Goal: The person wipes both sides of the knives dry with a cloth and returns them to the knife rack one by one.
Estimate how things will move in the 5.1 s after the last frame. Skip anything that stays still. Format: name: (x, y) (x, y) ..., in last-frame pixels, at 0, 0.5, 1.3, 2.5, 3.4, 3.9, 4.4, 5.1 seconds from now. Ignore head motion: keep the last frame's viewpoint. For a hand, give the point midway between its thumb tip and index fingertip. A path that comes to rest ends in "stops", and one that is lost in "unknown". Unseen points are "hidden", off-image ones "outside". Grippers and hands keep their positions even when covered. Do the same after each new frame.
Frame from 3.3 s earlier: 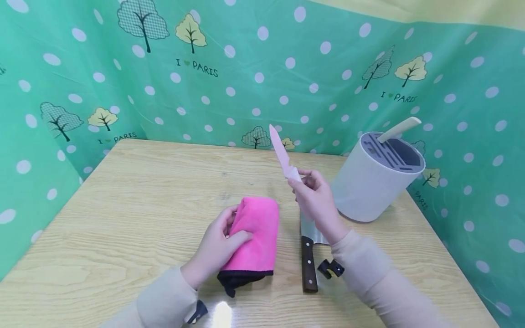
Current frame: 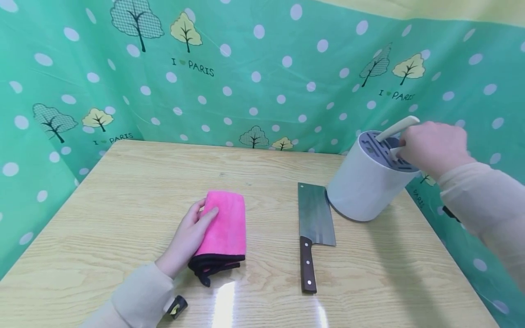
pink cloth with black trim: (222, 230) (220, 227) (219, 222) (210, 228) (212, 231) (211, 229) (208, 225) (207, 212)
small pale pink knife: (396, 152) (399, 151) (399, 149) (412, 143) stops
steel cleaver with dark wooden handle: (314, 224) (314, 224) (314, 224) (314, 224) (315, 224) (311, 221) (309, 216) (304, 210)
left hand: (210, 203) (207, 199) (205, 194) (197, 200) (200, 204) (200, 202) (197, 197) (203, 188)
right hand: (399, 157) (404, 146) (399, 132) (314, 234) (304, 265) (317, 259) (320, 252) (322, 241)

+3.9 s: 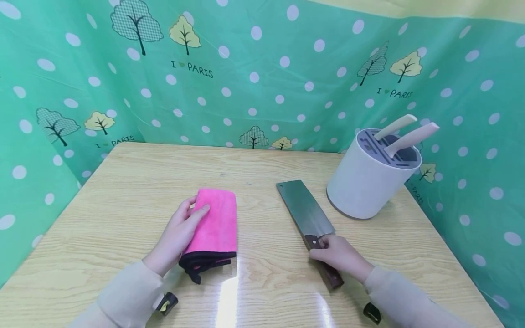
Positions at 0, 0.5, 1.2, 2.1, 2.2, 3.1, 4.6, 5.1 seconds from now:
pink cloth with black trim: (212, 228) (209, 224) (208, 211) (232, 177) (234, 177) (246, 186) (254, 208) (256, 207)
steel cleaver with dark wooden handle: (310, 219) (308, 214) (304, 207) (277, 211) (274, 212) (262, 218) stops
left hand: (201, 201) (198, 196) (204, 188) (223, 171) (225, 171) (249, 192) (279, 231) (278, 237)
right hand: (317, 257) (320, 250) (322, 238) (306, 247) (303, 249) (289, 254) stops

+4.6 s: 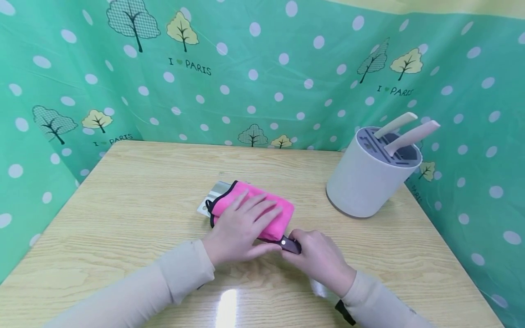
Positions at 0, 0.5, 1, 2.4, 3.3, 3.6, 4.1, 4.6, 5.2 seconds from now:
pink cloth with black trim: (253, 207) (254, 206) (248, 201) (217, 189) (225, 196) (231, 199) (248, 204) (253, 207) (242, 197)
left hand: (278, 231) (277, 237) (269, 230) (234, 200) (248, 211) (253, 214) (271, 226) (276, 228) (265, 215)

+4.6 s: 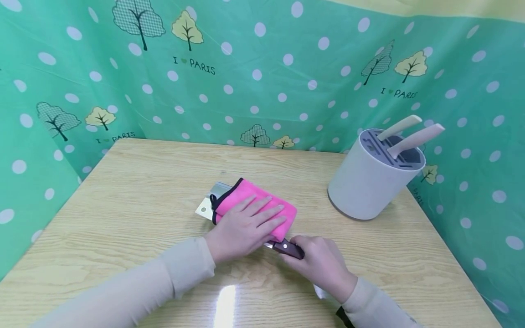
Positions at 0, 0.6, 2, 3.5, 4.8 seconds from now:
pink cloth with black trim: (255, 207) (244, 197) (218, 191) (231, 202) (246, 212)
left hand: (278, 229) (267, 215) (237, 208) (251, 221) (266, 237)

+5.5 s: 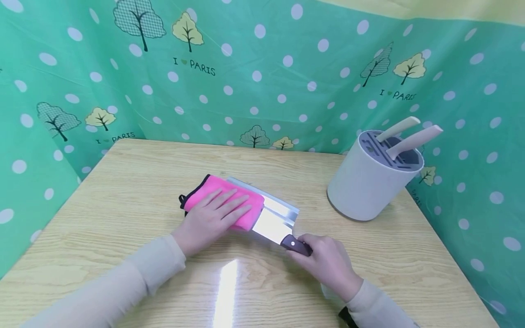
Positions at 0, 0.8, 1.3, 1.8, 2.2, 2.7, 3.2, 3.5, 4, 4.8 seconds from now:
pink cloth with black trim: (224, 200) (214, 195) (224, 188) (212, 191) (208, 191) (214, 199) (219, 205) (221, 206) (229, 214) (241, 222)
steel cleaver with dark wooden handle: (265, 216) (268, 213) (271, 208) (269, 204) (267, 200) (261, 199) (253, 202) (253, 203) (251, 201) (248, 197)
left hand: (237, 213) (225, 204) (219, 194) (206, 178) (192, 171) (191, 172) (197, 171) (199, 172) (205, 174) (232, 191)
right hand: (291, 253) (294, 251) (296, 247) (294, 246) (293, 242) (288, 241) (282, 244) (280, 248) (280, 251) (275, 247)

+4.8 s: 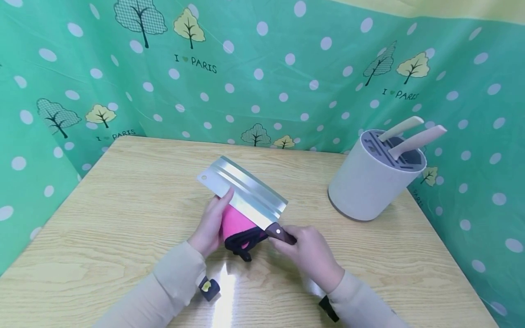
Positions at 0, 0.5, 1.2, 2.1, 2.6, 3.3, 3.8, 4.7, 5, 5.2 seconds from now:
pink cloth with black trim: (241, 221) (244, 224) (247, 226) (254, 228) (255, 230) (248, 227) (244, 225) (228, 216) (222, 212) (219, 210)
steel cleaver with dark wooden handle: (249, 196) (248, 195) (245, 192) (239, 193) (236, 192) (242, 197) (245, 198) (246, 202) stops
left hand: (233, 189) (238, 213) (242, 219) (249, 227) (251, 230) (243, 223) (237, 219) (221, 204) (215, 198) (212, 197)
right hand: (275, 246) (272, 240) (266, 237) (260, 241) (258, 242) (267, 245) (267, 243) (268, 246) (271, 249) (272, 250)

